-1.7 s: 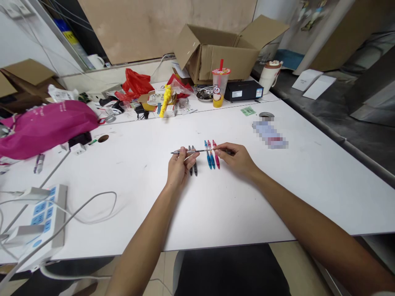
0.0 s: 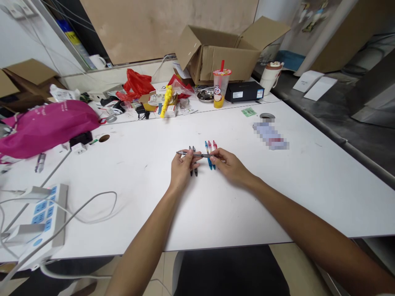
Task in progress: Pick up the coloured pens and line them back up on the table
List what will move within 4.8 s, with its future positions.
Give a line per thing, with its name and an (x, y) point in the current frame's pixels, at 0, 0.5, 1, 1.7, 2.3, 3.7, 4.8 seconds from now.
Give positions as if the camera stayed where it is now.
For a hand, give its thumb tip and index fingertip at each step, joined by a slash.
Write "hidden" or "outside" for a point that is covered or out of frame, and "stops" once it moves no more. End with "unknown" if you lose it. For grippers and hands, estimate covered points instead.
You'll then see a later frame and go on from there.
blue gel pen: (208, 155) (208, 155) (208, 155) (208, 155) (208, 155) (208, 155) (197, 156)
left hand: (194, 149)/(192, 153) (196, 150)/(192, 153) (196, 152)/(191, 152) (190, 149)/(180, 143) (194, 150)/(184, 140) (192, 154)/(194, 153) (192, 148)/(195, 153)
right hand: (210, 158)/(209, 159) (209, 159)/(211, 166) (209, 159)/(210, 171) (211, 154)/(206, 159) (202, 181)/(193, 172) (208, 165)/(203, 162) (210, 157)/(209, 170)

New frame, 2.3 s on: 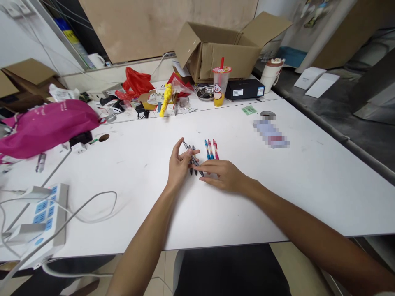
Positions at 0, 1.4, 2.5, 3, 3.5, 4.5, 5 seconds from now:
blue gel pen: (208, 154) (208, 154) (197, 155) (197, 156) (197, 156) (198, 153) (197, 151)
left hand: (194, 149)/(184, 139) (192, 152)/(194, 152) (192, 147)/(195, 152) (195, 149)/(197, 155) (191, 146)/(195, 154) (195, 150)/(192, 152) (185, 145)/(187, 150)
right hand: (202, 180)/(192, 171) (208, 164)/(203, 161) (210, 156)/(209, 169) (209, 159)/(216, 174) (207, 161)/(207, 165) (207, 158)/(207, 155) (212, 153)/(211, 148)

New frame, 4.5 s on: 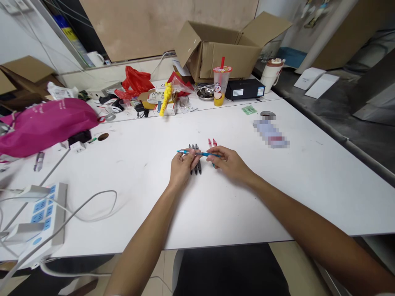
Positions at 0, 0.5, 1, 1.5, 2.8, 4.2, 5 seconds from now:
blue gel pen: (197, 153) (197, 151) (185, 150) (191, 151) (194, 154) (199, 155) (198, 154)
left hand: (195, 149)/(192, 152) (185, 145)/(187, 150) (179, 143)/(179, 148) (189, 145)/(186, 149) (196, 149)/(194, 151) stops
right hand: (207, 158)/(207, 155) (212, 153)/(211, 147) (222, 146)/(225, 145) (212, 151)/(217, 160) (214, 149)/(213, 160) (210, 158)/(210, 157) (208, 158)/(211, 164)

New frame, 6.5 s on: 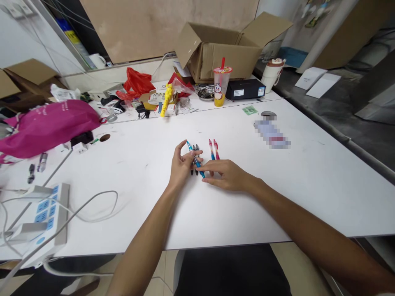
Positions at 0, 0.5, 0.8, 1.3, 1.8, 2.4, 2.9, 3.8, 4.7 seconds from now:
blue gel pen: (196, 160) (205, 157) stops
pink pen with blue grip: (212, 153) (212, 153) (212, 153) (212, 153) (216, 148) (198, 154) (199, 154) (187, 151) (189, 150)
left hand: (196, 150)/(188, 142) (193, 161)/(194, 157) (193, 161)/(195, 157) (192, 159)/(194, 156) (192, 155)/(194, 155) (192, 146)/(194, 151) (192, 146)/(195, 152) (174, 147)/(180, 151) (179, 143)/(183, 148)
right hand: (205, 181)/(195, 172) (206, 172)/(200, 168) (203, 174)/(199, 169) (213, 167)/(207, 157) (219, 148)/(212, 144) (210, 156)/(208, 168) (210, 157)/(209, 154) (227, 140)/(228, 140) (215, 149)/(215, 154)

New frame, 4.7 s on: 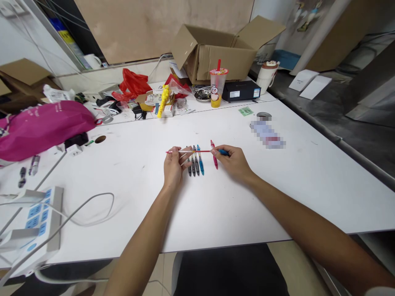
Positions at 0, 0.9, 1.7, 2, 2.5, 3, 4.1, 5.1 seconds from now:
pink pen with blue grip: (186, 151) (190, 154) (194, 154) (197, 156) (196, 156) (194, 155) (202, 152) (204, 160)
pink-red gel pen: (214, 155) (214, 155) (214, 155) (214, 155) (214, 155) (214, 155) (214, 155) (206, 148)
left hand: (176, 145)/(180, 150) (183, 146)/(185, 152) (184, 146)/(186, 152) (192, 149)/(193, 154) (189, 148)/(190, 154) (189, 148)/(188, 153) (185, 148)/(184, 144) (189, 149)/(191, 150)
right hand: (212, 151)/(212, 155) (210, 154)/(209, 157) (211, 159)/(204, 156) (208, 157)/(208, 163) (208, 158)/(210, 162) (206, 160)/(208, 165) (205, 166)/(217, 175) (211, 156)/(213, 164)

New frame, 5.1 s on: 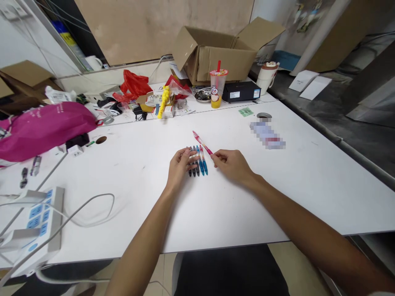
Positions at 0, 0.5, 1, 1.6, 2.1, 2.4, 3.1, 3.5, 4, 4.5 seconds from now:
pink-red gel pen: (206, 148) (194, 158) (195, 158) (195, 157) (197, 154) (188, 152) (188, 154) (188, 154) (188, 154) (173, 149)
left hand: (189, 149)/(191, 150) (189, 148)/(191, 152) (188, 147)/(192, 154) (185, 147)/(191, 152) (176, 150)/(183, 153) (169, 150)/(177, 152) (177, 145)/(182, 150) (186, 147)/(183, 151) (185, 146)/(185, 151) (173, 144)/(175, 148)
right hand: (211, 156)/(213, 164) (206, 159)/(210, 174) (207, 158)/(207, 159) (206, 159)/(204, 154) (211, 155)/(209, 151) (220, 147)/(223, 146) (211, 154)/(212, 157) (212, 154)/(212, 157) (209, 155)/(209, 159) (215, 149)/(213, 155)

